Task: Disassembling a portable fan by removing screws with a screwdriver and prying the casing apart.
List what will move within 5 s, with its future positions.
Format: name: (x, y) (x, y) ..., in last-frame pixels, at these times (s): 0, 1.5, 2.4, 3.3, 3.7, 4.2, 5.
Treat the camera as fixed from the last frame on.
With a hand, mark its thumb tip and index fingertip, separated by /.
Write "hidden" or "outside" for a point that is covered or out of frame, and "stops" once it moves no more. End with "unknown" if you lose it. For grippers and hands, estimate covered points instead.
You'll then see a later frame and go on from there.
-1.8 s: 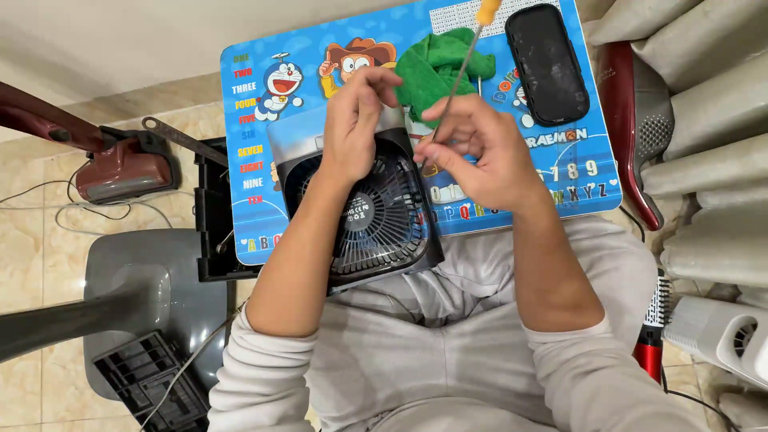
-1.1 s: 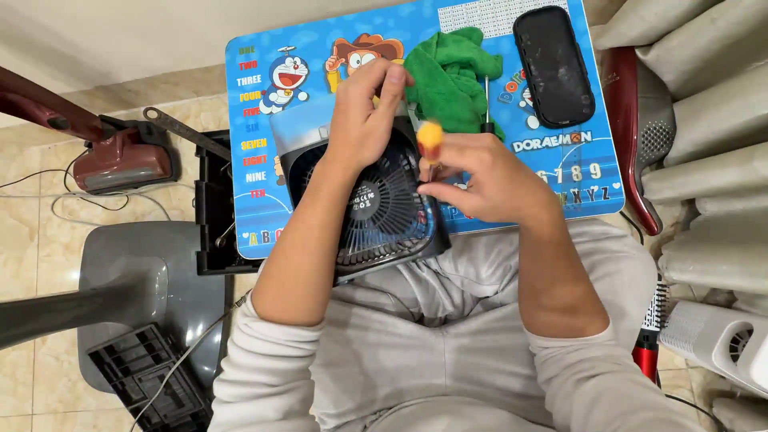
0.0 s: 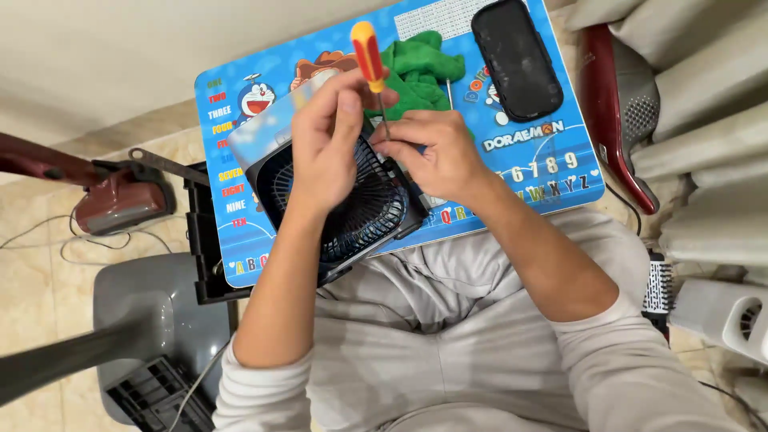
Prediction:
yellow and red screwdriver: (374, 79) (370, 90) (377, 89) (372, 100) (372, 101) (376, 99) (360, 98)
left hand: (355, 95)/(381, 76) (383, 94)/(376, 37) (402, 126)/(402, 118) (407, 136)/(405, 132) (406, 136)/(395, 131) (417, 139)/(394, 136) (396, 139)/(384, 146)
right hand: (384, 148)/(376, 143) (388, 153)/(379, 148) (399, 145)/(391, 154) (399, 147)/(403, 160) (399, 147)/(396, 164) (398, 145)/(414, 162) (399, 150)/(397, 148)

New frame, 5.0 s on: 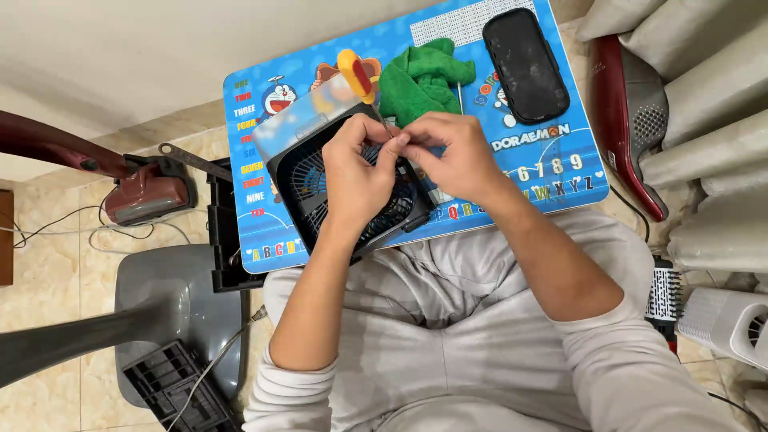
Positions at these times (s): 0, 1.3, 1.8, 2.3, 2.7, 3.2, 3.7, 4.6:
yellow and red screwdriver: (368, 96) (364, 98) (365, 95) (379, 86) (422, 71) (428, 131) (422, 167) (419, 162)
left hand: (402, 135)/(390, 142) (407, 129)/(400, 131) (409, 129)/(397, 129) (406, 130)/(396, 129) (390, 125)/(393, 126) (382, 123)/(392, 128) (423, 190)/(435, 178) (419, 170)/(431, 110)
right hand: (405, 146)/(403, 144) (399, 147)/(402, 148) (403, 146)/(399, 157) (410, 141)/(395, 153) (420, 145)/(412, 142) (432, 194)/(427, 191) (430, 198)/(434, 202) (430, 209)/(432, 199)

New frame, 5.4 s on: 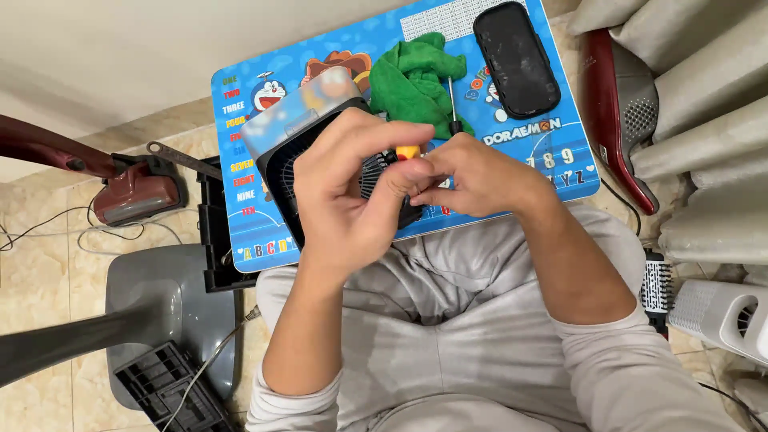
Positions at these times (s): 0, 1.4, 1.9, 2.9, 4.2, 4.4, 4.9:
left hand: (423, 166)/(425, 135) (429, 163)/(428, 144) (454, 155)/(416, 158) (439, 182)/(396, 166) (430, 170)/(401, 133) (423, 175)/(417, 137) (455, 170)/(397, 145)
right hand: (424, 206)/(414, 195) (424, 223)/(413, 198) (423, 215)/(415, 193) (417, 195)/(425, 188) (425, 198)/(416, 193) (426, 197)/(412, 192) (437, 195)/(426, 192)

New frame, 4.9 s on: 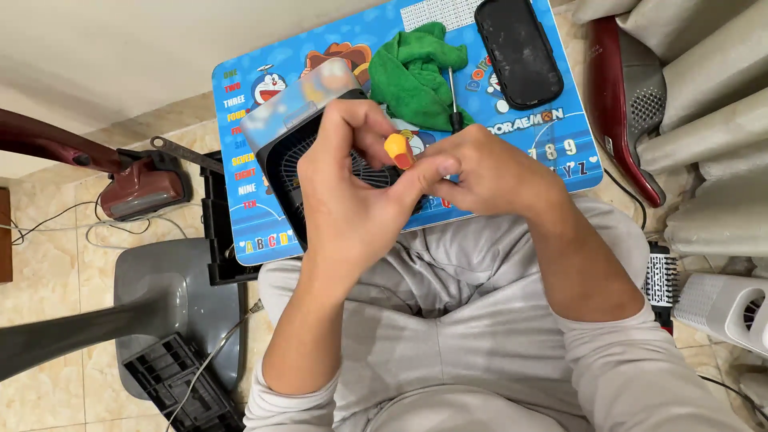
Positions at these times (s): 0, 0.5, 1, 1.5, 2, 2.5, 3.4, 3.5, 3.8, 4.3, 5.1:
yellow and red screwdriver: (402, 160) (409, 156) (410, 156) (405, 155) (400, 157) (393, 161) (387, 156) (384, 157) (386, 161) (388, 163) (390, 168)
left hand: (451, 161)/(391, 136) (422, 172)/(410, 171) (434, 172)/(405, 175) (432, 169)/(419, 172) (429, 166)/(411, 178) (428, 168)/(401, 179) (429, 174)/(407, 178) (431, 174)/(405, 180) (430, 174)/(397, 183) (429, 178)/(409, 178) (437, 180)/(403, 189)
right hand: (436, 188)/(425, 185) (430, 189)/(421, 188) (432, 186)/(430, 180) (422, 171)/(433, 188) (416, 177)/(433, 185) (421, 165)/(443, 192) (415, 174)/(424, 185) (415, 174)/(426, 187) (418, 172)/(429, 193) (413, 185)/(422, 183) (423, 184)/(431, 195)

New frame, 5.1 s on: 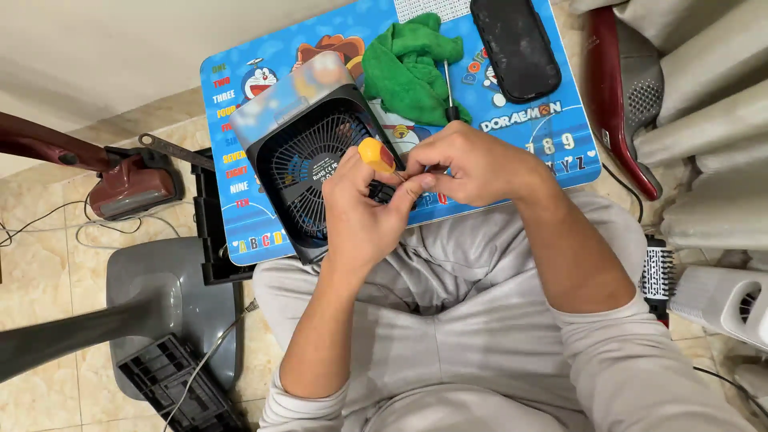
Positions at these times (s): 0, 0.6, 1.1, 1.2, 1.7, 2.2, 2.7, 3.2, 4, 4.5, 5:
yellow and red screwdriver: (385, 163) (380, 164) (380, 160) (379, 157) (386, 150) (396, 140) (390, 149) (384, 154) (394, 141) (378, 150) (385, 145)
left hand: (432, 175)/(398, 184) (418, 173)/(404, 180) (423, 174)/(399, 184) (422, 173)/(395, 183) (427, 169)/(402, 182) (419, 168)/(417, 169) (431, 165)/(402, 177) (431, 169)/(406, 174) (427, 169)/(406, 169) (422, 167)/(406, 175) (426, 172)/(403, 174)

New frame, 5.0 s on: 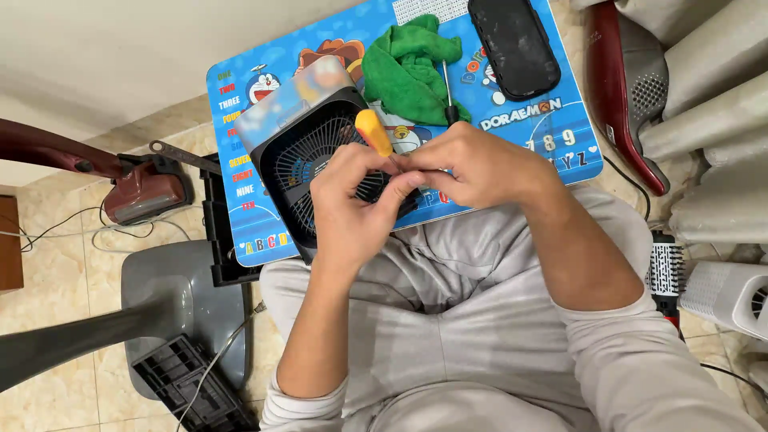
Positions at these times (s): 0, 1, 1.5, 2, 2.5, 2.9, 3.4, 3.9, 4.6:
black portable fan with translucent tank: (323, 160) (323, 160) (323, 160) (323, 160) (327, 158) (343, 156) (352, 144) (353, 133) (350, 131)
yellow and red screwdriver: (382, 145) (382, 151) (382, 145) (387, 144) (404, 126) (489, 74) (448, 102) (412, 168) (404, 174)
left hand: (423, 170)/(399, 173) (418, 169)/(393, 175) (415, 165)/(396, 173) (418, 168)/(399, 172) (355, 207)/(338, 195) (398, 244)/(350, 206) (429, 230)/(391, 212) (433, 211)/(400, 197) (420, 206)/(415, 204)
right hand: (413, 177)/(418, 188) (404, 178)/(395, 176) (404, 189)/(401, 179) (409, 183)/(403, 176) (417, 173)/(405, 182) (445, 141)/(430, 102) (422, 183)/(407, 155) (412, 202)/(403, 198) (403, 217)/(402, 151)

